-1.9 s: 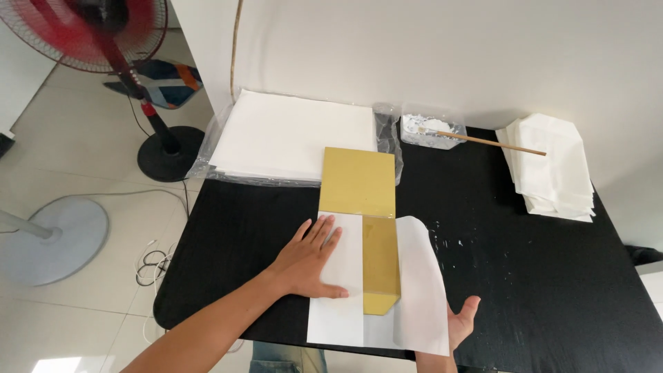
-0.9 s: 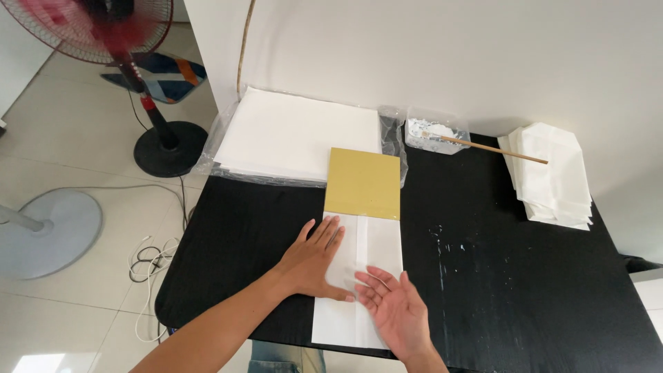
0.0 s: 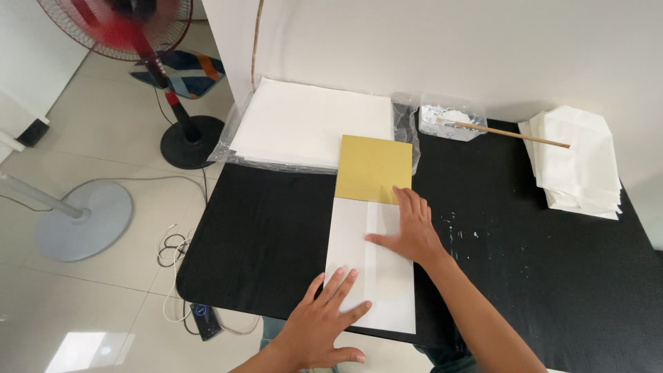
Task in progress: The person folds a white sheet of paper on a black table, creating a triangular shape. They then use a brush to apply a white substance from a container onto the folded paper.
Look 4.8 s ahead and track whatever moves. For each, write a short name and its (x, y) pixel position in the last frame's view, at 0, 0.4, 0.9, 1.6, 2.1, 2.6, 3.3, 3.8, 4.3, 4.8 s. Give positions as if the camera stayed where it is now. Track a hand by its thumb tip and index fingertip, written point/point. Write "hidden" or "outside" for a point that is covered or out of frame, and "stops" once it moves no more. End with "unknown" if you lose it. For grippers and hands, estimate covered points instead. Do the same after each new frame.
yellow cardboard template: (374, 188) (372, 187) (373, 189) (371, 201) (369, 198) (369, 198) (376, 199) (372, 203) (374, 200) (368, 195)
left hand: (370, 355)/(374, 303) (361, 367)/(369, 314) (370, 250)/(370, 232) (370, 248)/(370, 232) (330, 286)/(334, 254) (318, 295)/(334, 270) (342, 300)/(358, 273) (344, 309)/(361, 265) (352, 294)/(362, 262) (355, 270)/(358, 246)
right hand: (367, 238)/(394, 188) (371, 207)/(401, 162) (365, 250)/(394, 205) (363, 333)/(393, 268) (383, 338)/(398, 289) (393, 318)/(386, 280) (389, 296)/(388, 276) (381, 281)/(382, 269) (396, 287)/(396, 274) (382, 273)/(396, 258)

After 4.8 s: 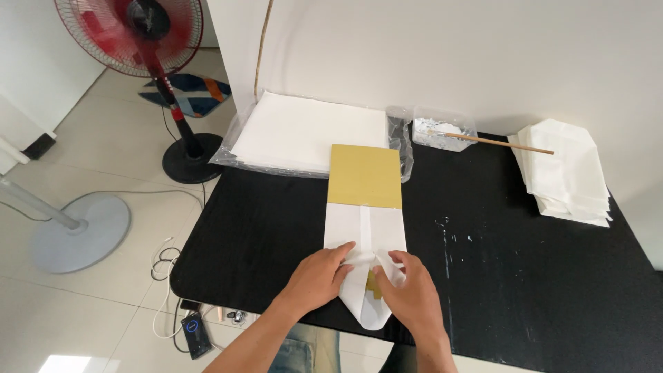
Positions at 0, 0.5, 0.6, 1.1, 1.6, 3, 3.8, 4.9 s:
left hand: (351, 267)/(354, 245) (354, 269)/(357, 249) (353, 268)/(357, 248) (348, 264)/(353, 242) (345, 255)/(341, 252) (356, 253)/(360, 235) (357, 254)/(361, 234) (359, 286)/(361, 236)
right hand: (377, 267)/(391, 255) (375, 253)/(376, 253) (372, 253)/(375, 249) (375, 247)/(383, 242) (386, 269)/(393, 254) (370, 271)/(380, 254) (371, 272)/(382, 254) (362, 299)/(367, 237)

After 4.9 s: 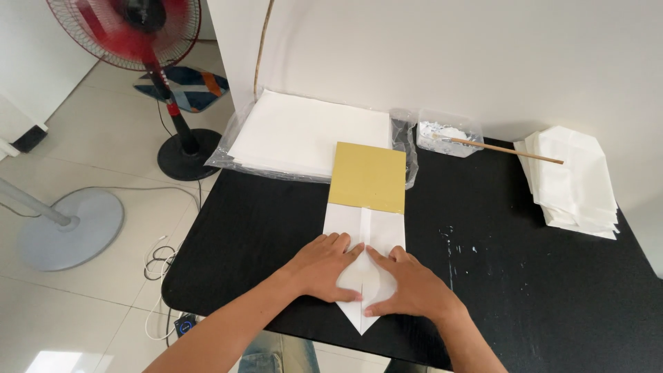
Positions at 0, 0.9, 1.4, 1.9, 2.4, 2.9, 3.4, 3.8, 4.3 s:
left hand: (361, 299)/(363, 245) (354, 335)/(356, 245) (348, 321)/(353, 248) (333, 296)/(334, 263) (356, 321)/(343, 253) (354, 329)/(347, 250) (351, 289)/(351, 246) (354, 288)/(355, 240) (356, 289)/(361, 237)
right hand: (364, 314)/(369, 247) (358, 335)/(363, 239) (365, 328)/(373, 249) (382, 306)/(386, 270) (363, 319)/(384, 257) (356, 328)/(379, 250) (351, 324)/(374, 248) (350, 333)/(374, 247) (349, 332)/(372, 243)

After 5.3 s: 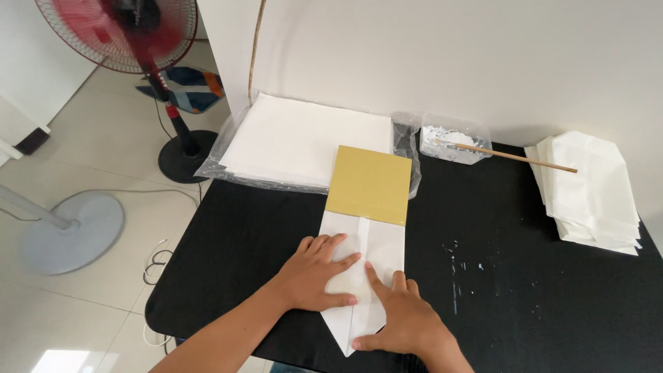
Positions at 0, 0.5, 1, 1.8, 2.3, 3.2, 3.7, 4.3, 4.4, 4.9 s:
white paper sheet: (359, 277) (364, 279) (355, 272) (358, 286) (362, 285) (361, 286) (361, 288) (360, 294) (358, 297) (355, 310)
yellow cardboard template: (368, 200) (368, 200) (368, 197) (368, 207) (367, 208) (365, 215) (365, 215) (365, 215) (365, 215) (358, 228)
left hand: (355, 300)/(359, 255) (362, 301)/(361, 254) (345, 335)/(347, 258) (355, 346)/(328, 276) (344, 283)/(334, 281) (345, 291)/(344, 295) (349, 319)/(356, 300) outside/(358, 320) outside/(358, 331) outside/(355, 352)
right hand: (350, 345)/(367, 265) (355, 352)/(369, 265) (343, 343)/(368, 261) (353, 345)/(385, 298) (376, 290)/(382, 282) (378, 298)/(375, 299) (373, 306)/(376, 302) (367, 334)/(360, 314) (364, 347)/(355, 320) outside/(356, 337)

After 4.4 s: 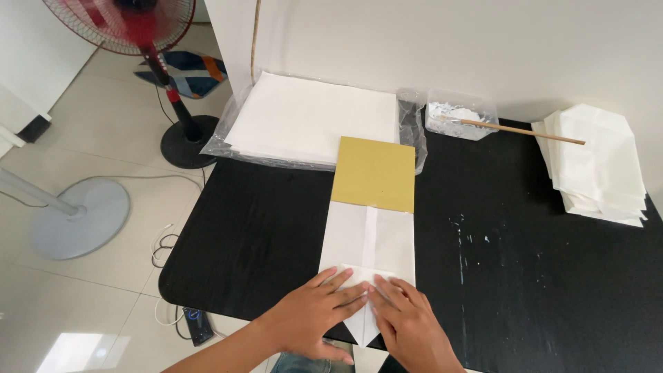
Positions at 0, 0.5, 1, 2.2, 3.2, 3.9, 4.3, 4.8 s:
white paper sheet: (368, 267) (365, 280) (365, 282) (368, 270) (371, 277) (368, 281) stops
yellow cardboard template: (374, 190) (368, 198) (364, 200) (366, 190) (377, 199) stops
left hand: (352, 359)/(369, 299) (351, 352)/(367, 319) (342, 347)/(355, 293) (346, 315)/(367, 284) (354, 345)/(368, 313) (349, 340)/(364, 320) (350, 340)/(343, 336) (342, 340)/(349, 335)
right hand: (374, 314)/(365, 289) (364, 362)/(366, 306) (371, 362)/(371, 300) (348, 343)/(372, 277) (377, 356)/(371, 325) (382, 348)/(374, 335) (379, 343)/(383, 326) (380, 351)/(380, 331)

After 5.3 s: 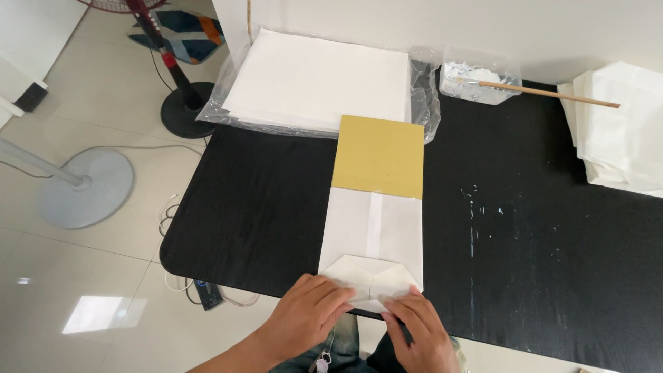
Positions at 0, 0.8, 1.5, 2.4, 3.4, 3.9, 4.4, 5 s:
yellow cardboard template: (378, 172) (378, 172) (378, 172) (392, 170) stops
left hand: (350, 306)/(354, 294) (336, 320)/(345, 313) (345, 310)/(348, 296) (363, 277)/(348, 229) (372, 266)/(345, 213) (373, 268)/(346, 213) (359, 302)/(362, 220) (359, 293)/(365, 219)
right hand: (384, 316)/(383, 302) (389, 332)/(382, 324) (389, 316)/(393, 306) (387, 290)/(407, 264) (374, 296)/(401, 253) (363, 290)/(403, 243) (387, 301)/(397, 250) (388, 305)/(399, 247)

